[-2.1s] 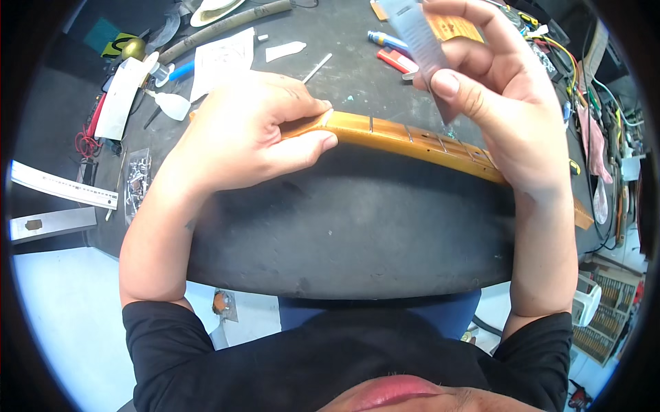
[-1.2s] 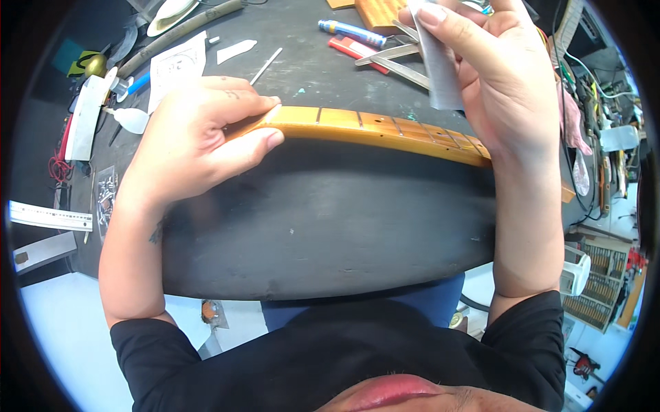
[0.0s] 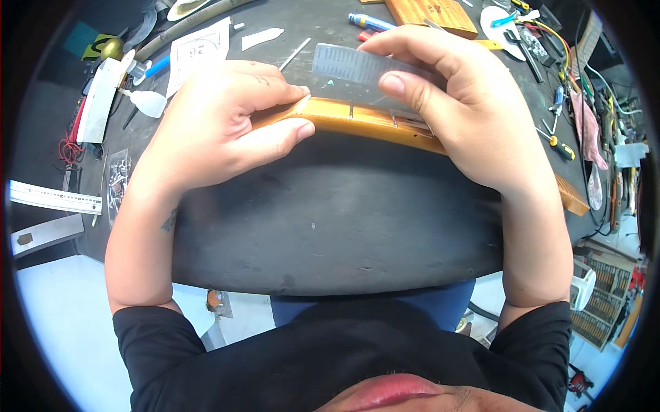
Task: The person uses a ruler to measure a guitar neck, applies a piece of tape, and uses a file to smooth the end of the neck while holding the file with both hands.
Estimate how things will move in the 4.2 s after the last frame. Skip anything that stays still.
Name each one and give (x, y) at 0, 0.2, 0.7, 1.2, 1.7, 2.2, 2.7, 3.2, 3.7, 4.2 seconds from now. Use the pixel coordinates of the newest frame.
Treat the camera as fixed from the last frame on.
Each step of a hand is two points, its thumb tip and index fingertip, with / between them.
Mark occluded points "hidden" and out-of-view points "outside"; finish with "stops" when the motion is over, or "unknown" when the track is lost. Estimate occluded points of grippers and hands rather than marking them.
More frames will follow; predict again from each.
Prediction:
wooden guitar neck: (397, 128) (389, 133) (384, 133) (389, 127) (388, 128) (386, 128) (387, 131) (386, 131) (390, 131) (430, 153)
small steel ruler: (371, 69) (354, 98) (347, 97) (352, 87) (352, 90) (349, 88) (347, 97) (347, 97) (350, 97) (410, 87)
left hand: (296, 128)/(299, 93) (298, 131)/(289, 104) (296, 134)/(285, 110) (293, 128)/(280, 106) (296, 129)/(280, 106) (294, 130)/(282, 105) (289, 130)/(285, 103) (295, 131)/(288, 103) (293, 130)/(289, 103) (286, 158)/(292, 109)
right hand: (383, 74)/(372, 52) (383, 90)/(367, 73) (373, 93)/(355, 75) (373, 104)/(359, 85) (373, 106)/(360, 87) (374, 102)/(356, 80) (379, 103)/(359, 83) (374, 111)/(359, 90) (378, 108)/(364, 88) (529, 23)/(532, 43)

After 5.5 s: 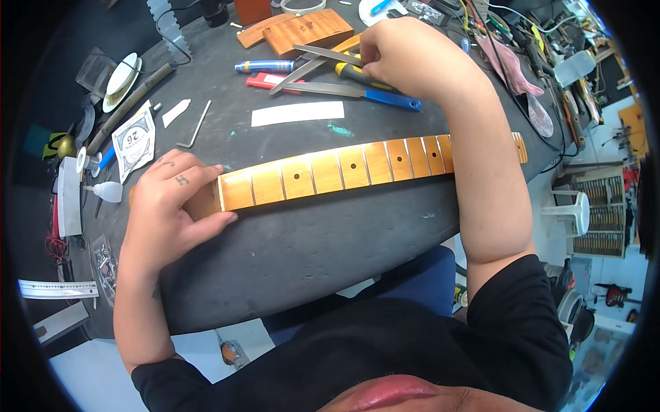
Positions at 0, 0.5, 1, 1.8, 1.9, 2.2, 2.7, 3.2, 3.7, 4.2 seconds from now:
wooden guitar neck: (340, 169) (340, 168) (339, 167) (329, 168) (315, 170) (309, 174) (297, 173) (298, 174) (287, 175) (295, 173)
thin file with orange-yellow handle: (320, 61) (320, 61) (320, 61) (328, 52) (335, 43) (328, 79) (313, 171) (319, 175) (294, 181) (305, 177)
left hand: (223, 220)/(215, 174) (228, 217)/(218, 175) (222, 218)/(215, 173) (230, 215)/(219, 175) (237, 207)/(224, 171) (240, 204)/(221, 174) (237, 204)/(218, 175) (236, 206)/(217, 174) stops
right hand: (374, 67)/(373, 60) (400, 42)/(398, 37) (383, 49)/(368, 33) (355, 46)/(346, 40) (363, 43)/(356, 36) (357, 59)/(364, 50) (333, 181)/(335, 172) (329, 186)/(329, 178) (314, 193)/(316, 186) (323, 190)/(322, 183)

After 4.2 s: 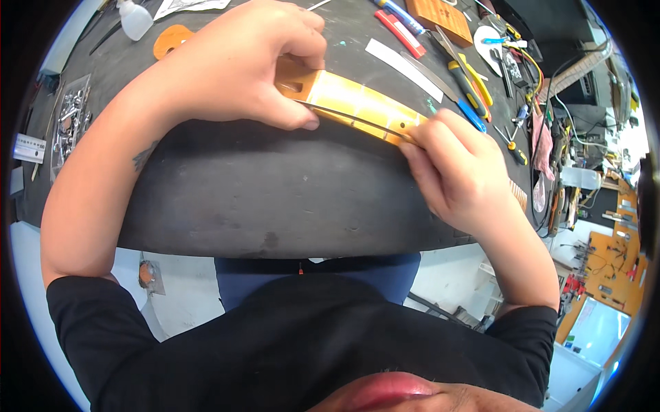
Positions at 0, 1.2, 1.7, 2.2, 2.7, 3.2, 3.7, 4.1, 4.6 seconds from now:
wooden guitar neck: (394, 121) (388, 114) (398, 125) (391, 123) (384, 115) (396, 120) (398, 126) (401, 128) (413, 127)
thin file with orange-yellow handle: (386, 129) (375, 123) (395, 137) (382, 136) (369, 128) (387, 127) (535, 84) (531, 99) (515, 78)
left hand: (290, 115)/(303, 71) (312, 126)/(305, 78) (311, 118)/(311, 71) (291, 120)/(299, 71) (289, 117)/(300, 70) (292, 119)/(302, 72) (295, 120)/(320, 75) (292, 131)/(328, 81) (298, 110)/(320, 69)
right hand: (405, 151)/(416, 145) (404, 142)/(402, 130) (412, 155)/(416, 140) (403, 157)/(409, 141) (396, 146)/(397, 131) (420, 141)/(420, 131) (537, 104)/(532, 102) (542, 121)/(538, 121) (513, 93)/(519, 81)

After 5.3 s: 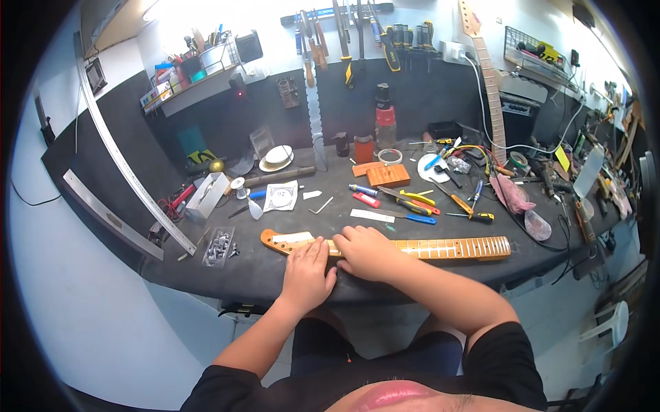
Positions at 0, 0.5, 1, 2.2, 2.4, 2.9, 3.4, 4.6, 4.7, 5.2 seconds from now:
large file with black and yellow handle: (344, 49) (344, 49) (343, 43) (310, 188) (314, 259) (324, 275) (339, 274) (340, 270) (340, 254) (335, 275)
left hand: (332, 268)/(324, 244) (342, 147)/(339, 139) (347, 73)/(326, 63) (272, 243)/(271, 215) (289, 310)/(288, 285) (306, 332)/(303, 307) (314, 314)/(311, 292) (313, 305)/(313, 283) (313, 296)/(312, 275) (308, 317)/(309, 294)
right hand: (342, 259)/(342, 240) (335, 257)/(336, 241) (332, 259)/(332, 242) (338, 250)/(329, 237) stops

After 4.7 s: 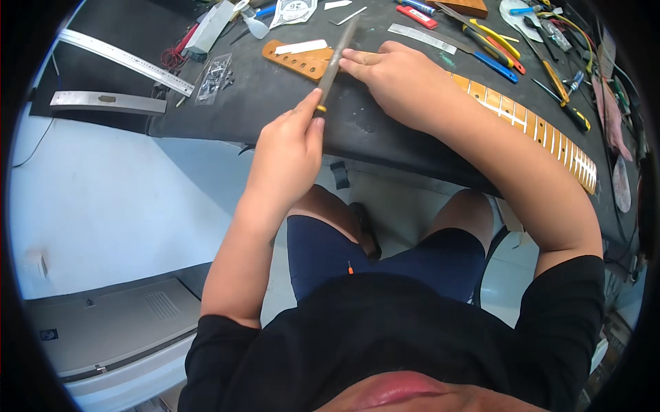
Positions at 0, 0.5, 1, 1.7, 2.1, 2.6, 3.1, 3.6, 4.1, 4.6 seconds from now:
large file with black and yellow handle: (331, 72) (313, 116) (332, 65) (332, 62) (324, 96) (324, 88) (316, 114) (317, 113) (327, 83) (312, 112)
left hand: (313, 138)/(318, 107) (296, 168)/(302, 135) (308, 130)/(313, 98) (310, 122)/(316, 93) (303, 153)/(309, 118) (304, 158)/(310, 122) (302, 169)/(307, 134) (303, 171)/(306, 136) (302, 151)/(308, 118) (294, 160)/(300, 126)

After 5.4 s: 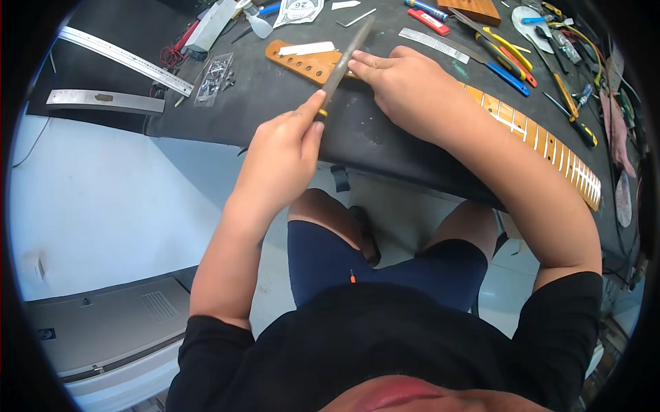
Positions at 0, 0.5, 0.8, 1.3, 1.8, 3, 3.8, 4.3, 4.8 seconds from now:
wooden guitar neck: (474, 98) (470, 99) (469, 98) (439, 123) (442, 121) (439, 114) stops
large file with black and yellow handle: (337, 75) (313, 126) (317, 128) (294, 168) (295, 164) (290, 143) (289, 187) (294, 142) (286, 182)
left hand: (307, 143)/(316, 108) (299, 182)/(304, 147) (299, 182)/(306, 145) (287, 242)/(281, 209) (289, 240)/(284, 204) (285, 231)/(283, 194) (290, 240)/(286, 206) (286, 230)/(284, 191) (281, 243)/(279, 204)
right hand: (380, 83)/(357, 63) (381, 85)/(356, 65) (381, 85)/(357, 62) (352, 137)/(319, 111) (350, 135)/(318, 111) (344, 137)/(316, 110) (345, 127)/(314, 107) (344, 131)/(318, 106) (341, 132)/(312, 105)

